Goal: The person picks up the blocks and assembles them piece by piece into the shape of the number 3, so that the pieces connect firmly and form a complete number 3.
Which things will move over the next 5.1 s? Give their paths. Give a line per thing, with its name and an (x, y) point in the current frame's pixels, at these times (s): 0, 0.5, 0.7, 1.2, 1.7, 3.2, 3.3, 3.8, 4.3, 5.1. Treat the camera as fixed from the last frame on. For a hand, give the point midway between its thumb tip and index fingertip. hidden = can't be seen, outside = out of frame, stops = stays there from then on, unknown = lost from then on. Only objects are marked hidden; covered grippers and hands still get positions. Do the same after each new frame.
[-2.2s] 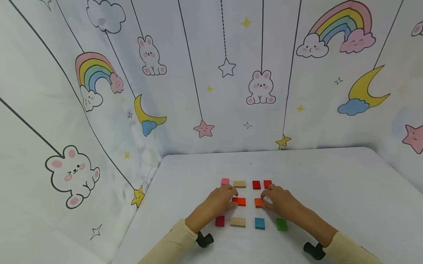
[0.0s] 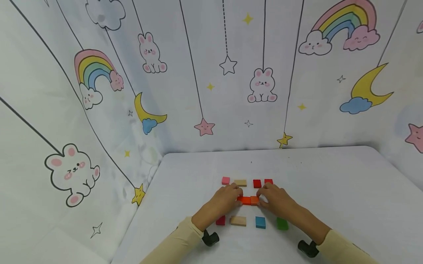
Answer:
red square block: (268, 182) (268, 182) (268, 182) (268, 183) (269, 186) (259, 193) stops
right hand: (260, 204) (262, 197) (269, 187) (274, 184) (274, 187) (264, 194) (263, 194) (262, 195) (264, 189) (261, 185)

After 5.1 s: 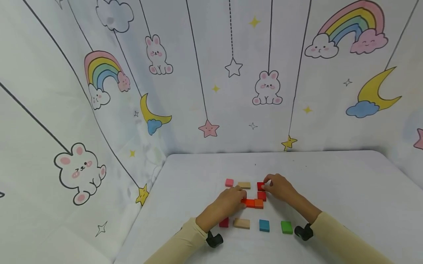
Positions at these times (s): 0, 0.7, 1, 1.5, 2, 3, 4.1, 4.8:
right hand: (266, 188) (266, 186) (266, 187) (266, 188) (261, 184) (247, 186) (252, 185) (254, 184)

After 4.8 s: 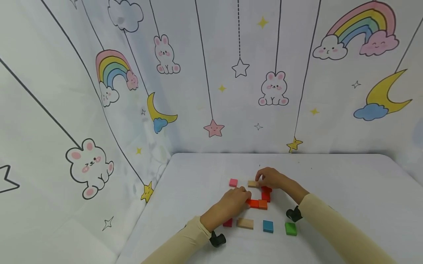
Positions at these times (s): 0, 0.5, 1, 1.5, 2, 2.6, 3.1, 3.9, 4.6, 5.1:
pink square block: (233, 183) (233, 183) (233, 183) (233, 183) (233, 183) (238, 182) (241, 183) stops
right hand: (258, 185) (259, 185) (251, 183) (239, 184) (237, 185) (243, 184) (245, 185) (248, 186) (251, 184) (278, 207)

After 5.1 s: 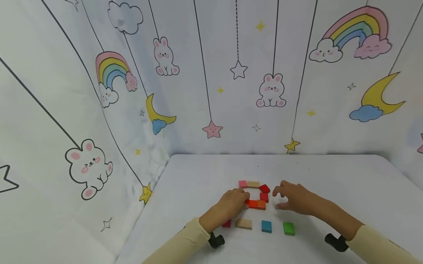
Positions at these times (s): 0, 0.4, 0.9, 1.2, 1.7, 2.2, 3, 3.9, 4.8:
green square block: (289, 228) (289, 228) (287, 226) (280, 220) (271, 216) (266, 214) stops
right hand: (276, 206) (293, 228) (292, 230) (285, 225) (276, 222) (272, 220) (271, 219) (270, 230) (269, 235)

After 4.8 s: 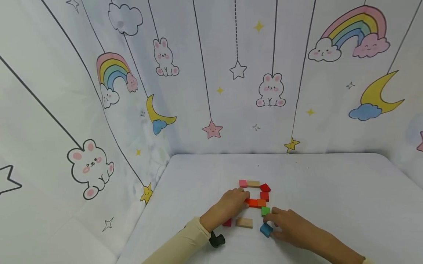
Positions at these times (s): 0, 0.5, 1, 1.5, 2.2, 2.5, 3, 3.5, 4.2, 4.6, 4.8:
plain wooden rectangular block: (245, 222) (245, 222) (245, 222) (245, 222) (245, 222) (245, 222) (250, 224) (251, 225) stops
right hand: (269, 234) (272, 232) (273, 230) (272, 228) (251, 228) (253, 229) (258, 231) stops

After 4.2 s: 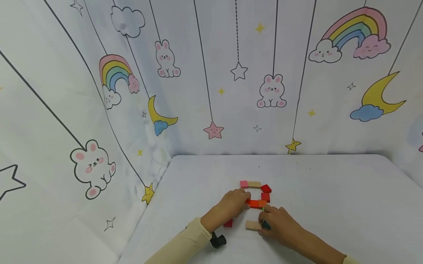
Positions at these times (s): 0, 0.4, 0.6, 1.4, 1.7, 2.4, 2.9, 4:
crimson square block: (228, 223) (228, 223) (228, 223) (228, 223) (228, 223) (228, 223) (228, 220) (239, 222)
right hand: (261, 232) (262, 233) (261, 233) (262, 234) (259, 231) (236, 229) (232, 227) (243, 228)

